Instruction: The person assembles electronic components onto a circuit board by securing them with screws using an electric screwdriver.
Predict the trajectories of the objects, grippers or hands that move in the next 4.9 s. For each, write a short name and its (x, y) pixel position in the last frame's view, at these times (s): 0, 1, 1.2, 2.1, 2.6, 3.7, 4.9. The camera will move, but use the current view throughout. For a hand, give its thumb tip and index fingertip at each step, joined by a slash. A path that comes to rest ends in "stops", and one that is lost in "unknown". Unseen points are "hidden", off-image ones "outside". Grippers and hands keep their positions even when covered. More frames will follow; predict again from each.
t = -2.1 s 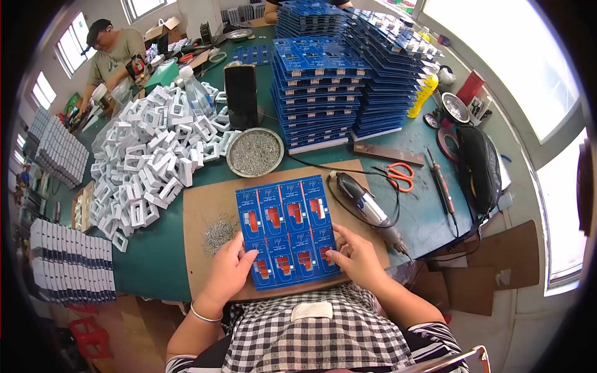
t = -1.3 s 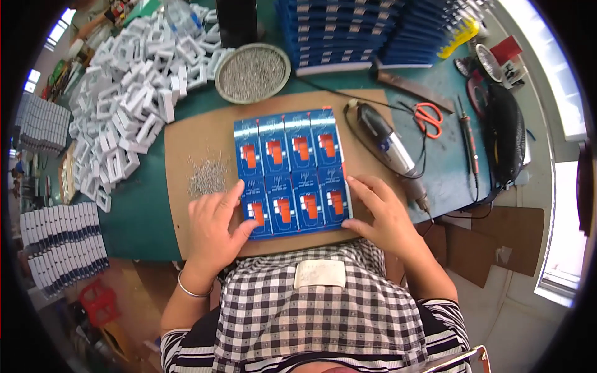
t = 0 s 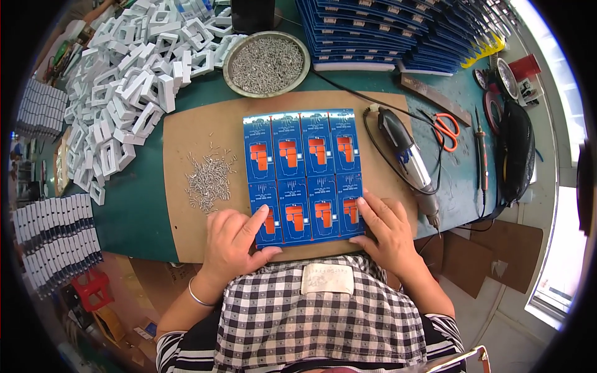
corded electric screwdriver: (408, 159) (408, 159) (409, 156) (454, 193) (463, 188) (470, 193) (353, 223)
small silver screw: hidden hidden hidden hidden (226, 198) (277, 212) (287, 209)
left hand: (279, 251)/(265, 208) (203, 192)/(201, 190) (208, 194)/(204, 191) (212, 193)/(209, 190) (219, 200)/(218, 196) (269, 215)/(267, 210) (279, 214)/(276, 207)
right hand: (354, 240)/(360, 198) (417, 207)/(427, 210) (411, 198)/(418, 170) (489, 194)/(462, 139) (496, 196)/(467, 127) (509, 215)/(483, 132) (318, 269)/(337, 155)

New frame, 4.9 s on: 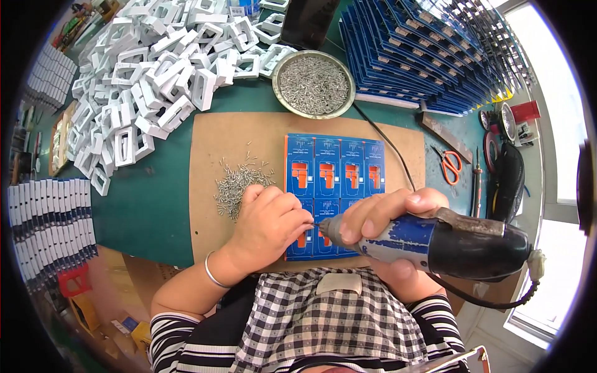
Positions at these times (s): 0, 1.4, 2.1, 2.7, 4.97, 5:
corded electric screwdriver: (424, 244) (453, 178) (455, 150) (442, 128) (364, 117) (367, 113)
left hand: (305, 228)/(305, 221) (310, 222)/(306, 204) (244, 154)/(245, 148) (280, 175)/(285, 164) (256, 153)/(259, 147) (255, 153)/(258, 147)
right hand: (377, 279)/(411, 195) (495, 184)/(478, 143) (500, 163)/(472, 99) (452, 165)/(445, 97) (279, 151)/(309, 98) (277, 150)/(309, 95)

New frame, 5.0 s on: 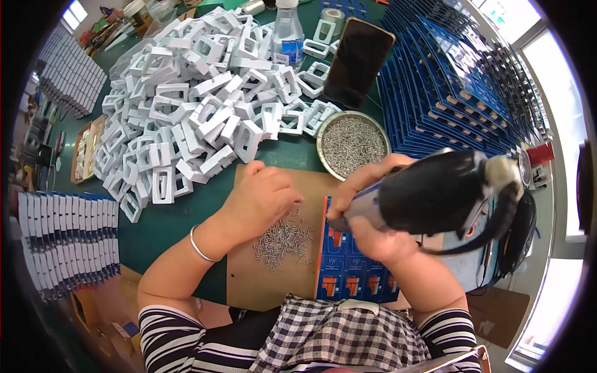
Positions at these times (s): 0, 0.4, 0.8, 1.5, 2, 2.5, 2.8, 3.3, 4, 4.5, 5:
corded electric screwdriver: (406, 198) (458, 198) (475, 222) (471, 227) (476, 228) (476, 231) (480, 233) (477, 233) (478, 232) (470, 237) (468, 237)
left hand: (292, 206)/(296, 201) (290, 215)/(291, 209) (281, 212)/(283, 205) (274, 217)/(276, 215) (314, 215)/(316, 213) (310, 223)/(317, 218) (326, 222)/(334, 217) (327, 221)/(338, 215) (324, 222)/(334, 216) (281, 217)/(287, 212) (291, 224)/(293, 218)
right hand: (327, 226)/(357, 177) (472, 211)/(461, 152) (490, 242)/(488, 183) (477, 247)/(480, 190) (489, 243)/(482, 192) (482, 252)/(486, 197) (491, 250)/(486, 201) (480, 255)/(482, 202) stops

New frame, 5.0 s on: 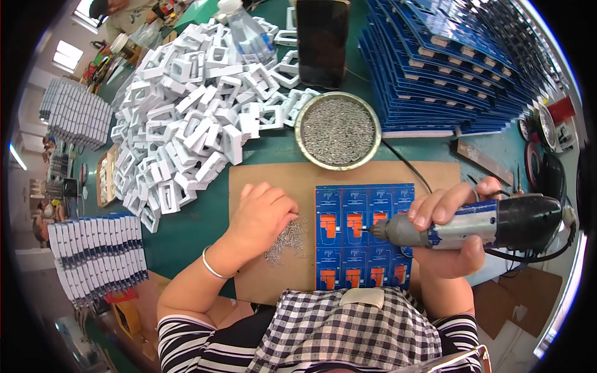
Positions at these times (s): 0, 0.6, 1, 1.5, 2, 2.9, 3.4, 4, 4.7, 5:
corded electric screwdriver: (469, 225) (480, 226) (469, 224) (435, 219) (412, 188) (492, 220) (487, 223) (462, 216) (451, 209) (439, 216)
left hand: (291, 218)/(291, 212) (326, 220)/(328, 212) (330, 217)/(333, 209) (331, 217)/(334, 208) (284, 193)/(287, 187) (328, 214)/(332, 207) (330, 215)/(336, 208) (334, 216)/(339, 205) stops
right hand: (479, 248)/(483, 178) (476, 255)/(486, 184) (430, 260)/(469, 169) (371, 239)/(402, 151) (340, 221)/(374, 151) (500, 247)/(499, 172) (485, 241)/(486, 170) (402, 242)/(439, 162) (382, 232)/(417, 158) (374, 232)/(407, 164)

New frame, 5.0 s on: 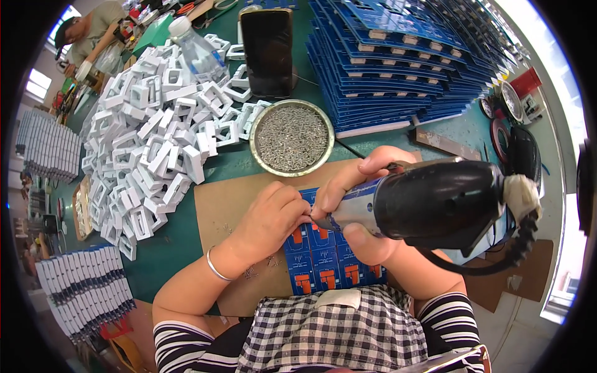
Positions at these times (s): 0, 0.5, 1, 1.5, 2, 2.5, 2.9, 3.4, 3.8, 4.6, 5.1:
corded electric screwdriver: (401, 205) (364, 196) (435, 188) (463, 197) (465, 203) (440, 202) (417, 193) (423, 158) (479, 198) stops
small silver screw: hidden hidden hidden (313, 219) (329, 218) (331, 215) hidden hidden hidden hidden hidden
left hand: (304, 221)/(306, 210) (223, 218)/(222, 213) (228, 226)/(224, 225) (302, 220)/(305, 212) (318, 217)/(322, 210) (324, 218)/(326, 209) (303, 197)/(303, 187) (237, 225)/(235, 221) (228, 230)/(223, 226) (240, 229)/(240, 222) (318, 219)/(334, 208)
right hand: (338, 229)/(361, 159) (326, 224)/(345, 143) (453, 202)/(437, 133) (483, 208)/(466, 151) (475, 222)/(462, 159) (385, 232)/(411, 160) (362, 221)/(383, 153) (436, 160)/(420, 120) (501, 216)/(488, 153) (494, 214)/(481, 160) (486, 217)/(480, 161)

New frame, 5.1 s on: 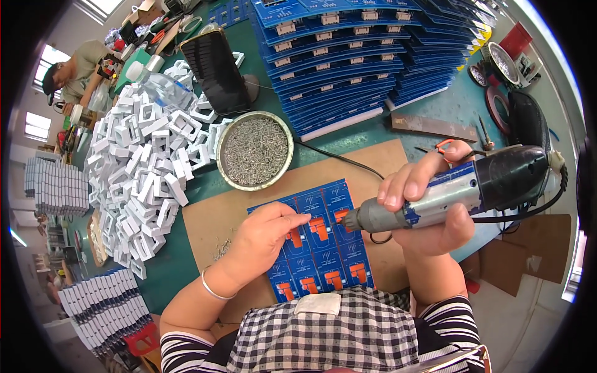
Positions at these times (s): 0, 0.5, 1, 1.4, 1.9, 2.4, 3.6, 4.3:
corded electric screwdriver: (450, 194) (449, 194) (452, 195) (449, 196) (446, 197) (417, 223) (403, 158) (449, 202)
small silver screw: (309, 218) (303, 216) (292, 214) (299, 221) (305, 223) (309, 222) hidden hidden
left hand: (292, 228)/(305, 216) (291, 221)/(299, 214) (282, 217)/(289, 210) (291, 224)/(293, 214) (296, 224)/(295, 219) (298, 224)/(298, 217) (295, 216)/(299, 210) (316, 217)/(319, 210)

